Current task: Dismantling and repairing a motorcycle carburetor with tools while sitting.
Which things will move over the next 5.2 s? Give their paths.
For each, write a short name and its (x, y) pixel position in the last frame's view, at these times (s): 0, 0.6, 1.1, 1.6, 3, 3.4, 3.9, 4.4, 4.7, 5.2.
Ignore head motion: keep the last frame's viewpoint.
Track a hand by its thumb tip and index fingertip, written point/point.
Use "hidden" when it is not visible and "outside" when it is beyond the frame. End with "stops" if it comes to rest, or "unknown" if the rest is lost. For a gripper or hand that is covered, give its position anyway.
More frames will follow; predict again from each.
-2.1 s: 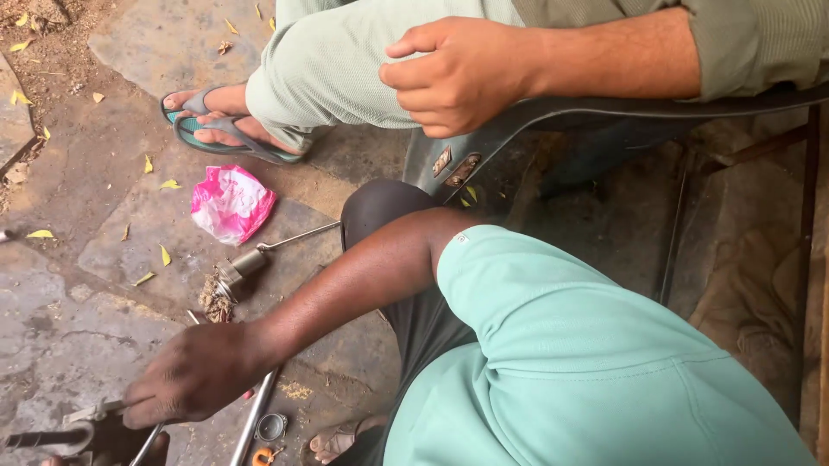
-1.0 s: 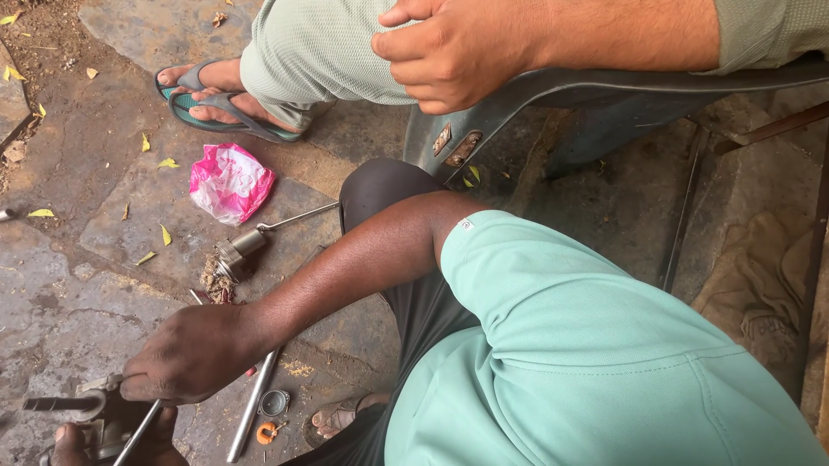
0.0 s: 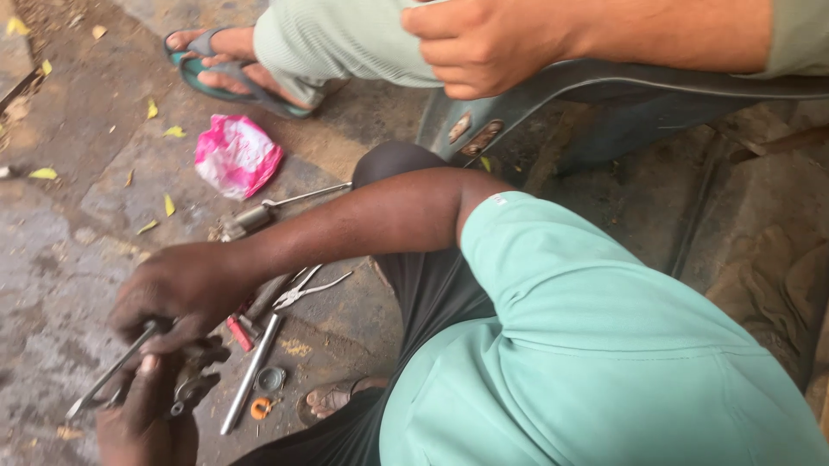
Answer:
metal motorcycle carburetor: (175, 373) (171, 366) (177, 360) (173, 356) (167, 331) (166, 333) (165, 330) (167, 330) (168, 328) (157, 332)
green-handled flat screwdriver: (145, 337) (146, 331) (143, 320) (142, 314) (151, 294) (141, 291) (142, 292) (145, 292) (144, 292) (129, 286)
left hand: (152, 358)/(171, 339) (151, 350)/(163, 333) (155, 349)/(165, 349) (160, 347)/(168, 339) (169, 317)/(178, 310) (158, 321)/(167, 315) (160, 317)/(169, 310) (160, 317)/(171, 311) (162, 316)/(172, 309) (142, 325)/(157, 316)
right hand: (239, 272)/(232, 250) (157, 353)/(155, 331) (168, 347)/(164, 332) (172, 343)/(164, 323) (171, 311)/(157, 305) (165, 313)/(147, 307) (166, 313)/(150, 306) (167, 314)/(150, 306) (167, 315)/(147, 308) (154, 308)/(154, 295)

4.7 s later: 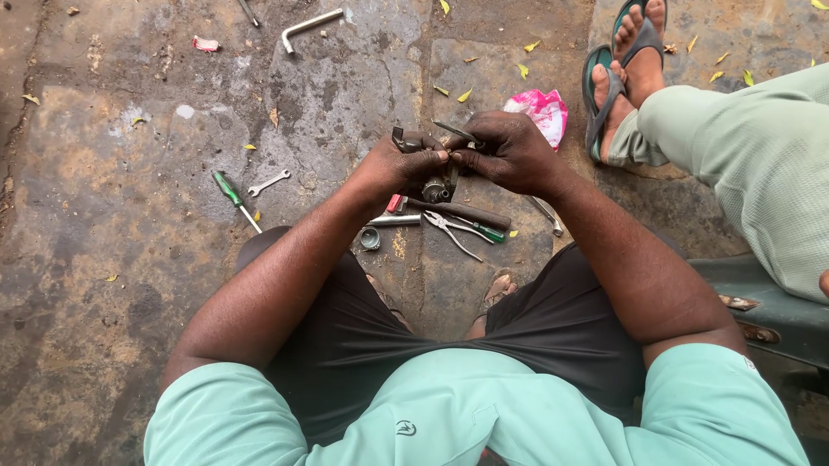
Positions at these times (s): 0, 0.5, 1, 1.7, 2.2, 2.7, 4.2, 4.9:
metal motorcycle carburetor: (435, 164) (430, 158) (417, 144) (416, 125) (410, 125) (413, 125) (412, 127) (420, 128)
green-handled flat screwdriver: (468, 136) (465, 123) (480, 136) (441, 147) (431, 147) (436, 144) (439, 154) (442, 155)
left hand: (443, 156)/(444, 158) (437, 147)/(437, 151) (397, 115)/(416, 120) (405, 106)/(424, 116) (401, 109)/(423, 119) (403, 114)/(421, 124) stops
right hand: (454, 160)/(452, 143) (454, 148)/(461, 142) (463, 142)/(467, 140) (436, 154)/(438, 132) (438, 149)/(428, 132) (432, 150)/(430, 132) (431, 154)/(425, 140) (436, 154)/(427, 140)

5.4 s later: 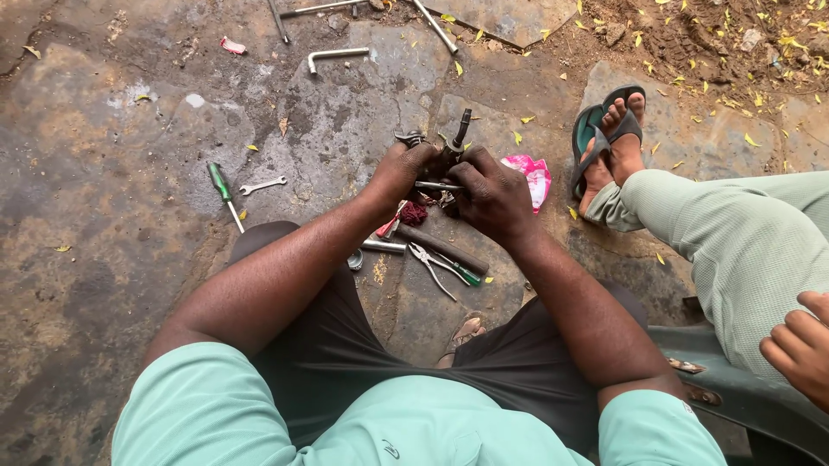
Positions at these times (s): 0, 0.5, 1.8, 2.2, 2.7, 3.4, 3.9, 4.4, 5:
metal motorcycle carburetor: (439, 159) (435, 164) (438, 163) (436, 162) (436, 160) (439, 162) (438, 162) (442, 157) (409, 129)
green-handled flat screwdriver: (457, 188) (454, 192) (458, 192) (456, 195) (457, 194) (457, 194) (454, 194) (457, 186) (537, 150)
left hand: (435, 148)/(441, 162) (428, 149)/(434, 160) (431, 148)/(440, 163) (434, 149)/(436, 162) (433, 148)/(432, 158) (432, 147)/(437, 159) (433, 148)/(436, 158) (433, 147)/(437, 159) (389, 112)/(408, 126)
right hand: (451, 185)/(454, 173) (455, 189)/(453, 173) (449, 183)/(459, 175) (450, 184)/(455, 175) (452, 194)/(455, 175) (452, 194)/(457, 174) (447, 185)/(454, 174) (451, 179)/(461, 174) (535, 161)/(530, 132)

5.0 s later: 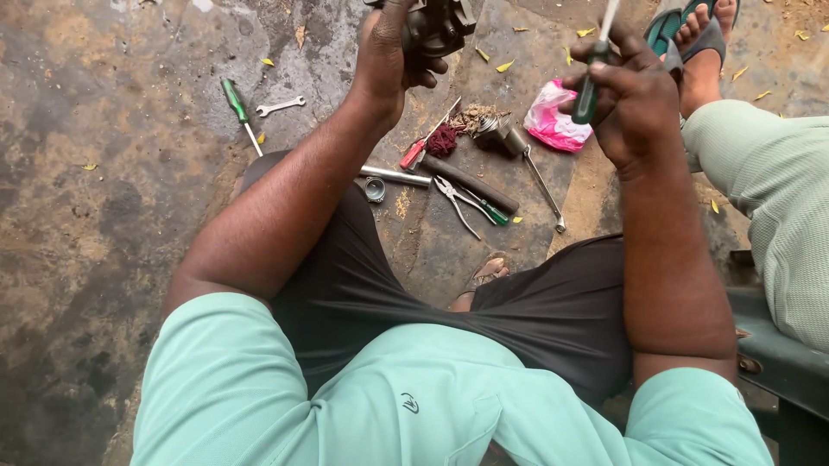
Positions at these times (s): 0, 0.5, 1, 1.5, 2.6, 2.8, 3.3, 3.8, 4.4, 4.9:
metal motorcycle carburetor: (434, 23) (439, 39) (447, 44) (444, 32) (440, 41) (439, 39) (433, 40) (430, 27) (423, 35) (418, 33)
green-handled flat screwdriver: (600, 54) (539, 80) (530, 82) (530, 78) (530, 78) (524, 79) (521, 73) (512, 69) (510, 72) (500, 70)
left hand: outside/(434, 19) (431, 15)/(433, 19) (442, 25)/(445, 29) (451, 23)/(450, 34) (453, 16)/(449, 42) (452, 15)/(448, 42) (447, 14)/(447, 37) (444, 5)/(446, 29) (437, 7)/(433, 35) (430, 9)/(421, 31)
right hand: (594, 69)/(594, 28) (543, 93)/(572, 60) (534, 90)/(553, 88) (534, 83)/(558, 83) (534, 90)/(572, 60) (534, 91)/(559, 69) (514, 91)/(559, 48) (518, 95)/(538, 68) (518, 91)/(548, 77) (509, 91)/(542, 77)

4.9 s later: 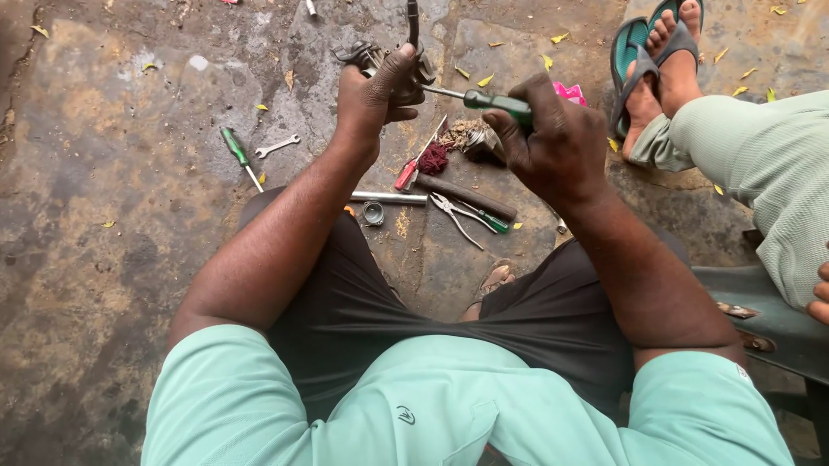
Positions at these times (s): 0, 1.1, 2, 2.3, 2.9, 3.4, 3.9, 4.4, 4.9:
metal motorcycle carburetor: (402, 75) (396, 72) (399, 74) (400, 74) (390, 58) (403, 65) (409, 70) stops
green-handled flat screwdriver: (477, 100) (475, 98) (475, 107) (476, 107) (463, 116) (454, 114) (461, 124) stops
left hand: (408, 53)/(405, 72) (407, 49)/(403, 68) (391, 43)/(399, 61) (390, 44)/(397, 62) (385, 30)/(391, 40) (398, 43)/(395, 45) (405, 53)/(400, 53) (407, 57)/(402, 53) (408, 59)/(404, 55)
right hand: (487, 117)/(516, 102) (489, 121)/(519, 95) (482, 128)/(498, 99) (481, 130)/(497, 102) (466, 132)/(478, 114) (453, 135)/(450, 105) (461, 129)/(451, 112) (456, 134)/(450, 112) (454, 137)/(450, 112)

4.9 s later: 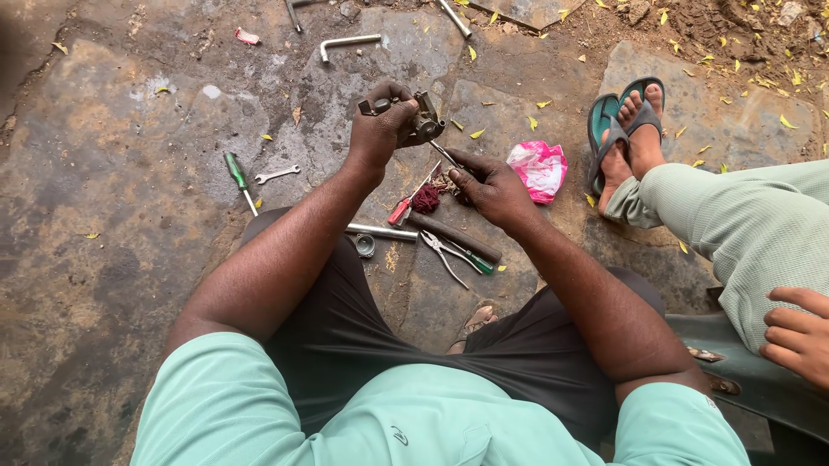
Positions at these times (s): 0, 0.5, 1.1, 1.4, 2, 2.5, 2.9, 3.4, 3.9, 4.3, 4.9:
metal motorcycle carburetor: (414, 119) (414, 120) (413, 122) (412, 123) (414, 123) (414, 118) (395, 117) (405, 118) (401, 119) (403, 122) (404, 125)
green-handled flat screwdriver: (459, 167) (457, 169) (456, 166) (457, 166) (457, 167) (480, 155) (478, 162) (474, 172) (472, 171) (478, 167) (485, 163)
left hand: (414, 106)/(410, 102) (410, 108)/(407, 106) (412, 107)/(410, 105) (414, 108)/(410, 105) (415, 109)/(412, 105) (412, 106)/(411, 103) (393, 98)/(390, 93) (403, 100)/(402, 100) (397, 92)/(399, 96) (397, 95)/(401, 100) (401, 96)/(404, 101)
right hand: (450, 174)/(446, 154) (450, 177)/(446, 157) (449, 174)/(445, 152) (450, 175)/(447, 155) (450, 176)/(447, 154) (476, 168)/(479, 147) (632, 154)/(633, 134) (466, 184)/(467, 158) (471, 190)/(469, 161) (478, 185)/(475, 159) (489, 178)/(485, 155)

